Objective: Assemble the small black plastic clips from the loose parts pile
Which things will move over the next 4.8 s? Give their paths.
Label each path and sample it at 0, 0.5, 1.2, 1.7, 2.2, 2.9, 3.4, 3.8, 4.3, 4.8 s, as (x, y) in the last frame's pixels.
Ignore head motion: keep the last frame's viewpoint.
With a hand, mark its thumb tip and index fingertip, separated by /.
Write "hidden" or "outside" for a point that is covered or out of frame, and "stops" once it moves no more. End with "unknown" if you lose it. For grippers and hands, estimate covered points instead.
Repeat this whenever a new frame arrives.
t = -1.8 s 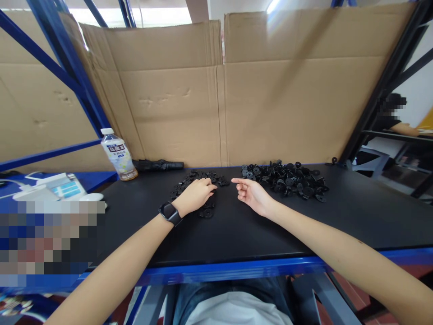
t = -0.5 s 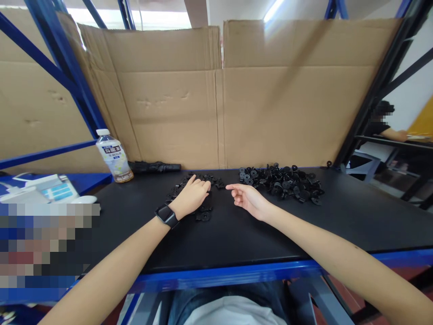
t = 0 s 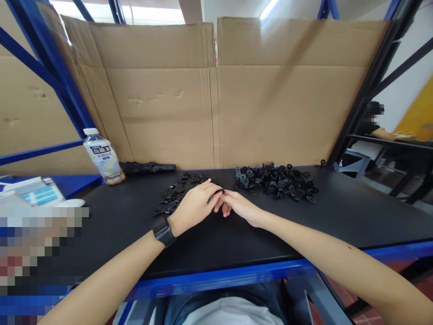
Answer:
small black plastic clip: hidden hidden hidden hidden hidden (202, 203) (211, 190) (224, 192) (225, 193) (225, 197)
left hand: (219, 194)/(223, 193) (220, 199)/(227, 190) (223, 204)/(224, 201) (216, 200)/(217, 203) (198, 188)/(201, 188) (204, 205)/(204, 203) (216, 191)/(215, 189) (218, 199)/(226, 190) (219, 202)/(226, 192) (222, 204)/(224, 196)
right hand: (218, 196)/(216, 204) (226, 196)/(221, 205) (225, 201)/(228, 212) (224, 203)/(223, 215) (245, 174)/(233, 176) (235, 181)/(228, 183) (217, 195)/(212, 205) (224, 200)/(219, 207) (224, 201)/(220, 208) (225, 203)/(220, 211)

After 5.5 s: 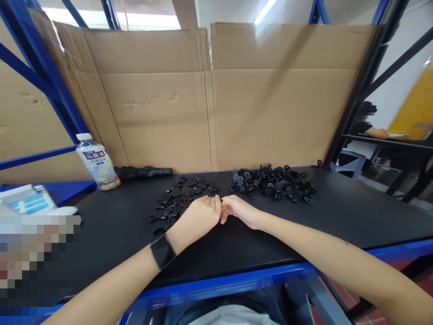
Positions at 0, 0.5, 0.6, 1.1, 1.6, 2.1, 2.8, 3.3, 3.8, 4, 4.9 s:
left hand: (214, 207)/(221, 202) (213, 203)/(210, 207) (211, 199)/(210, 202) (199, 223)/(203, 209) (205, 209)/(202, 208) (213, 199)/(221, 194) (213, 205)/(220, 203) (216, 208)/(220, 208) (216, 206)/(221, 205) (217, 203)/(219, 202) (214, 204)/(218, 196)
right hand: (223, 206)/(218, 215) (221, 206)/(215, 214) (220, 200)/(212, 211) (249, 176)/(240, 174) (239, 177)/(231, 180) (219, 198)/(210, 210) (219, 201)/(213, 216) (216, 203)/(214, 214) (217, 203)/(214, 213) (218, 207)/(213, 211) (235, 181)/(227, 182)

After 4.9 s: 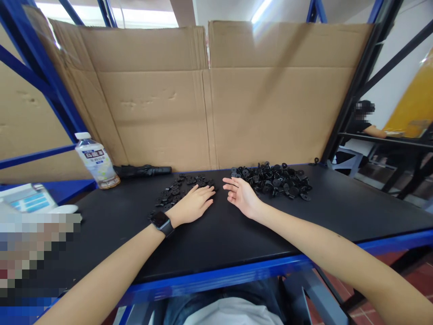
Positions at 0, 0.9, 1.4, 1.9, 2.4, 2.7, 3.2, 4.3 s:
small black plastic clip: hidden (207, 193) (218, 193) (219, 195) (217, 194) (217, 194) (216, 193) hidden
right hand: (233, 179)/(225, 180) (217, 198)/(209, 206) (221, 195)/(212, 207) (219, 197)/(213, 209) (218, 203)/(216, 211) (218, 202)/(218, 209) (217, 196)/(211, 206) (228, 187)/(221, 187)

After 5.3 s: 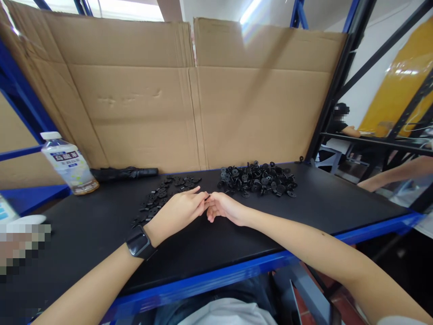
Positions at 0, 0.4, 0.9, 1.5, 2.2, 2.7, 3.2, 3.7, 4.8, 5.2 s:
small black plastic clip: hidden hidden hidden hidden hidden (197, 198) (205, 193) (209, 194) hidden hidden
left hand: (203, 201)/(207, 200) (208, 203)/(208, 208) (209, 203)/(210, 202) (195, 191)/(199, 188) (196, 182)/(200, 179) (195, 198)/(197, 199) (199, 194)/(203, 193) (203, 201)/(204, 202) (198, 183)/(197, 183) (194, 177)/(190, 179)
right hand: (210, 199)/(202, 209) (210, 199)/(208, 207) (212, 199)/(210, 205) (204, 198)/(196, 209) (226, 181)/(220, 178) (215, 189)/(209, 189) (203, 198)/(198, 208) (209, 199)/(203, 208) (220, 181)/(212, 185) (230, 172)/(222, 172)

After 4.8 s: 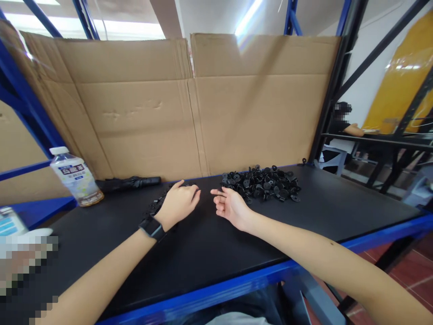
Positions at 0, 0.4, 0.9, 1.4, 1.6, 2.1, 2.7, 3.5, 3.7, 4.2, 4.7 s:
small black plastic clip: hidden hidden (210, 210) (212, 212) (205, 205) (208, 200) (207, 203) hidden hidden hidden hidden
small black plastic clip: hidden hidden hidden hidden hidden hidden hidden hidden hidden (199, 205) (208, 201)
left hand: (200, 191)/(199, 191) (197, 184)/(193, 186) (200, 207)/(208, 210) (209, 215)/(212, 212) (206, 209)/(206, 204) (207, 206)/(213, 198) (206, 199)/(211, 197) (192, 203)/(194, 202) (193, 205)/(196, 204) (202, 209)/(204, 203) (209, 206)/(215, 200)
right hand: (222, 188)/(214, 192) (232, 179)/(224, 179) (221, 191)/(213, 191) (217, 194)/(211, 194) (213, 197)/(209, 200) (211, 203)/(206, 216) (209, 207)/(204, 216) (219, 188)/(210, 190) (218, 192)/(210, 193) (215, 195)/(208, 198) (212, 203)/(204, 216)

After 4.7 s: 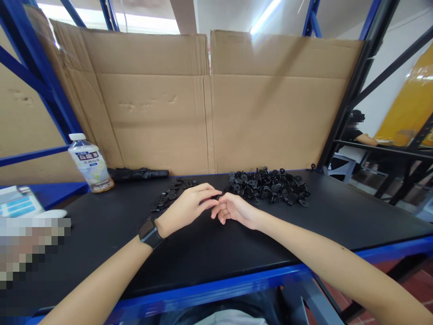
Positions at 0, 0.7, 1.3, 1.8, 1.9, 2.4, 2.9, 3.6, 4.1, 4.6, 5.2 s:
left hand: (218, 201)/(223, 196) (218, 208)/(222, 208) (217, 208)/(219, 211) (215, 208)/(219, 211) (215, 208)/(220, 210) (213, 194)/(219, 190) (202, 188)/(204, 183) (197, 197)/(202, 195) (212, 198)/(219, 191) (212, 205)/(220, 199) (211, 210)/(220, 205)
right hand: (221, 199)/(213, 211) (220, 207)/(216, 219) (221, 208)/(217, 219) (221, 207)/(218, 216) (221, 205)/(219, 215) (221, 196)/(214, 209) (240, 179)/(233, 178) (229, 190)/(224, 188) (219, 199)/(212, 207) (221, 199)/(215, 211) (219, 208)/(216, 217)

